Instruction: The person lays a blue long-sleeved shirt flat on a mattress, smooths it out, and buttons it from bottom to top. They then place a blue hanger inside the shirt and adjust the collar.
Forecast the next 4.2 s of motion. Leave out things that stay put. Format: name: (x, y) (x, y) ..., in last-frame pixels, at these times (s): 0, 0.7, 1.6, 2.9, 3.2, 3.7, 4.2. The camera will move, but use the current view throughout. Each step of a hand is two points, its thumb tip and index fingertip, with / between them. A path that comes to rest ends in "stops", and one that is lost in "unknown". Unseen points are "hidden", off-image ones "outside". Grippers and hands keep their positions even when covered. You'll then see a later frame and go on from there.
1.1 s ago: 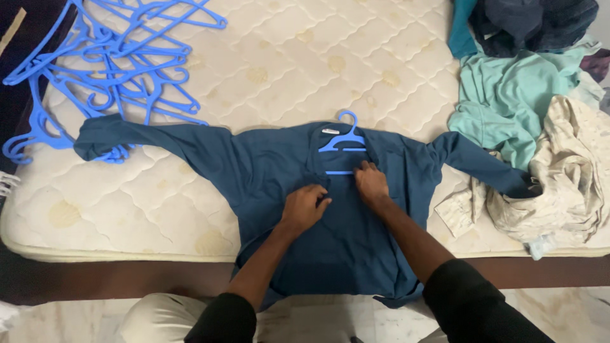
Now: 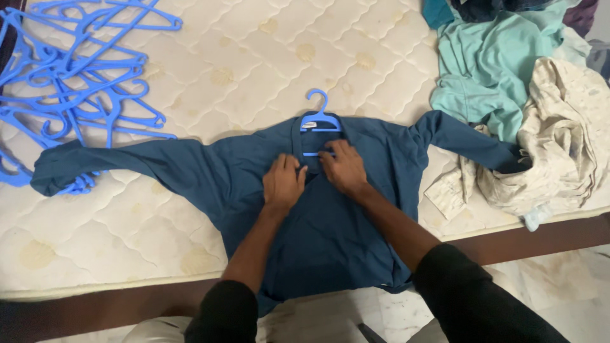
left hand: (308, 168)/(298, 165) (321, 165)/(319, 165) (308, 124)/(298, 110) (299, 168)/(298, 163) (310, 171)/(309, 167) (317, 165)/(315, 166) (318, 166)/(316, 166)
right hand: (324, 162)/(323, 153) (340, 141)/(349, 123) (326, 160)/(330, 143) (333, 171)/(342, 167) (333, 170)/(335, 167) (333, 165)/(333, 165) (325, 171)/(326, 171)

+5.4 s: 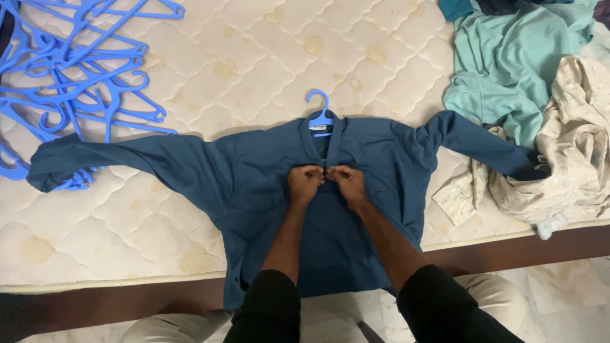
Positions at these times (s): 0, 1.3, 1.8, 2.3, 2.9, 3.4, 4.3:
dark blue long-sleeved shirt: (322, 204) (324, 207) (322, 211) (322, 226) (329, 232) (329, 235) (332, 236)
left hand: (320, 169)/(321, 168) (323, 169)/(323, 172) (318, 189)/(307, 181) (291, 231)/(274, 216) (310, 255)/(309, 238) (331, 270)/(322, 240) (328, 248)/(323, 228)
right hand: (331, 172)/(328, 170) (330, 176)/(330, 175) (320, 211)/(336, 188) (329, 265)/(352, 234) (398, 242)/(410, 221) (356, 257)/(363, 256) (338, 244)/(345, 237)

